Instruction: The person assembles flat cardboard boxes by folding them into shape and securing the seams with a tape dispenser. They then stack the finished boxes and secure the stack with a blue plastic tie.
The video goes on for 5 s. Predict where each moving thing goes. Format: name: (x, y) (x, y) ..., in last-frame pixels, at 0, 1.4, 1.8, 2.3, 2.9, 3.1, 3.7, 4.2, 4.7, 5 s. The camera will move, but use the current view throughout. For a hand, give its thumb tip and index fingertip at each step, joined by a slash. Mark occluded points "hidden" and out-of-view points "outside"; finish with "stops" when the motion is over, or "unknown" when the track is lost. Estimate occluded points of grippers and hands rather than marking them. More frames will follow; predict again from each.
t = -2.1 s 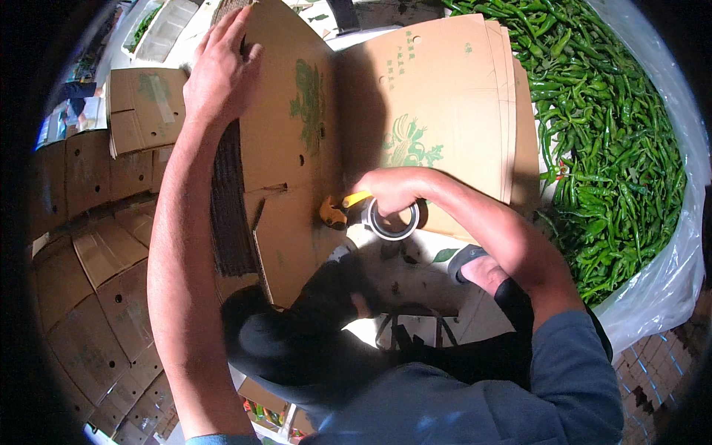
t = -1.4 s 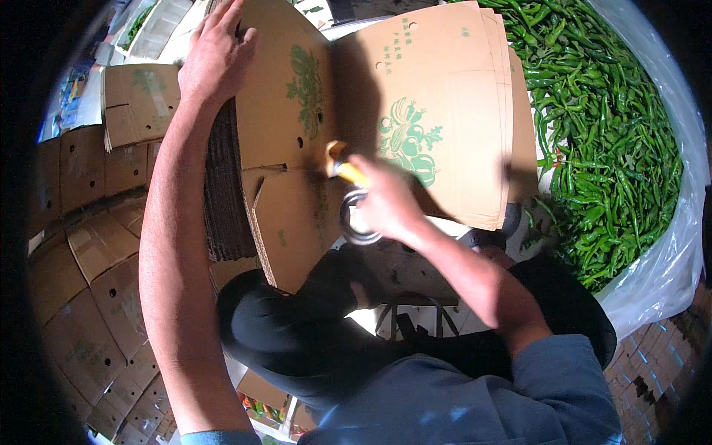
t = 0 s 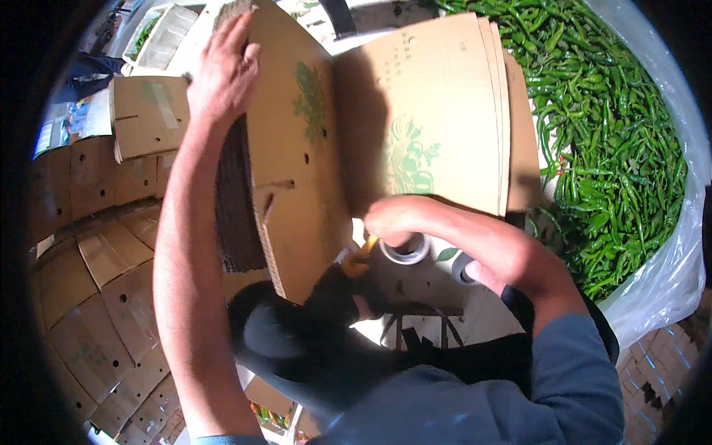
yellow tape dispenser with tape roll: (378, 250) (362, 78) (333, 72) (351, 187) (347, 164) (360, 207) (281, 266) (377, 169) (331, 82) (339, 95)
bundle of flattened cardboard boxes: (270, 154) (265, 120) (261, 124) (255, 125) (252, 129) (258, 124) (268, 121) (263, 124) (255, 126) (262, 128)
flat cardboard box with green print: (298, 156) (422, 132) (422, 132) (422, 132) (422, 132) (422, 132) (422, 132) hidden hidden hidden
flat cardboard box with green print: hidden (299, 122) (293, 130) (286, 129) (284, 132) (292, 128) (298, 118) (411, 127) stops
left hand: (250, 42)/(248, 13) (266, 46)/(230, 20) (252, 49)/(220, 27) (253, 44)/(226, 24) (251, 46)/(230, 26) (263, 37)/(242, 16) (269, 23)/(240, 15) (259, 32)/(231, 21) (249, 37)/(224, 28) (255, 26)/(234, 21)
right hand: (398, 234)/(380, 236) (376, 88)/(373, 54) (349, 84)/(333, 67) (373, 191)/(348, 181) (376, 161)/(364, 157) (381, 198)/(378, 194) (331, 232)/(274, 220) (409, 183)/(396, 147) (344, 83)/(340, 59) (358, 103)/(342, 86)

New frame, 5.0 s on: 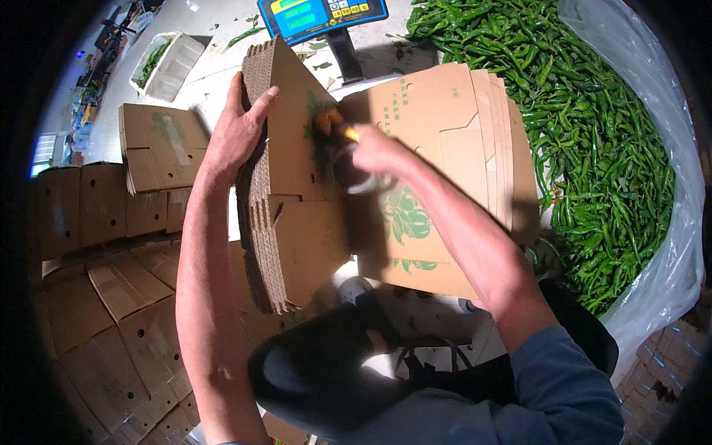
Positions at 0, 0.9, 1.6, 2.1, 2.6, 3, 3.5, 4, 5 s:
yellow tape dispenser with tape roll: (346, 147) (384, 275) (308, 286) (299, 298) (413, 181) (343, 130) (345, 224) (349, 262) (335, 270)
bundle of flattened cardboard boxes: (283, 184) (279, 185) (284, 159) (278, 160) (278, 177) (275, 180) (270, 186) (271, 186) (275, 180)
flat cardboard box with green print: (308, 189) (304, 182) (296, 159) (325, 165) (410, 173) stops
left hand: (274, 85)/(249, 74) (274, 89)/(243, 80) (286, 82)/(258, 72) (289, 91)/(260, 68) (268, 100)/(244, 74) (263, 104)/(242, 80) (259, 101)/(234, 79) (263, 96)/(239, 76) (266, 86)/(242, 77)
right hand: (364, 154)/(347, 138) (400, 268)/(376, 267) (342, 273)/(299, 263) (336, 282)/(298, 257) (422, 201)/(413, 176) (360, 137)/(356, 109) (368, 236)/(348, 207) (370, 266)/(352, 242) (363, 264)/(328, 242)

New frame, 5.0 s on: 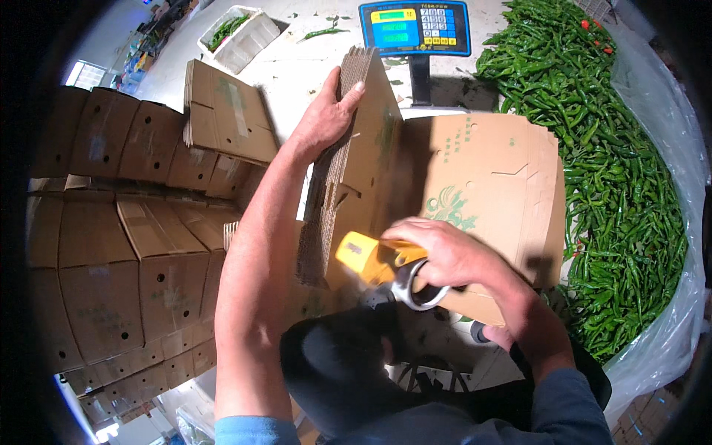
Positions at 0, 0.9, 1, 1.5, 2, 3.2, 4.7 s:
yellow tape dispenser with tape roll: (387, 267) (426, 260) (432, 231) (397, 147) (388, 267) (385, 312) (384, 241)
bundle of flattened cardboard boxes: (346, 172) (346, 176) (343, 175) (347, 178) (345, 177) (342, 174) (331, 178)
flat cardboard box with green print: (366, 178) (466, 196) (481, 199) (481, 199) (481, 199) (481, 199) hidden
flat cardboard box with green print: hidden (362, 183) (360, 182) (363, 188) (362, 186) (409, 168) (451, 203)
left hand: (365, 85)/(337, 70) (364, 87)/(343, 68) (357, 86)/(339, 67) (363, 88)/(339, 68) (365, 84)/(340, 66) (351, 82)/(346, 74) (340, 82)/(329, 75)
right hand: (414, 267)/(388, 240) (457, 262)/(443, 242) (447, 247)/(437, 226) (414, 155)/(411, 132) (408, 274)/(389, 255) (423, 288)/(403, 268) (404, 246)/(380, 231)

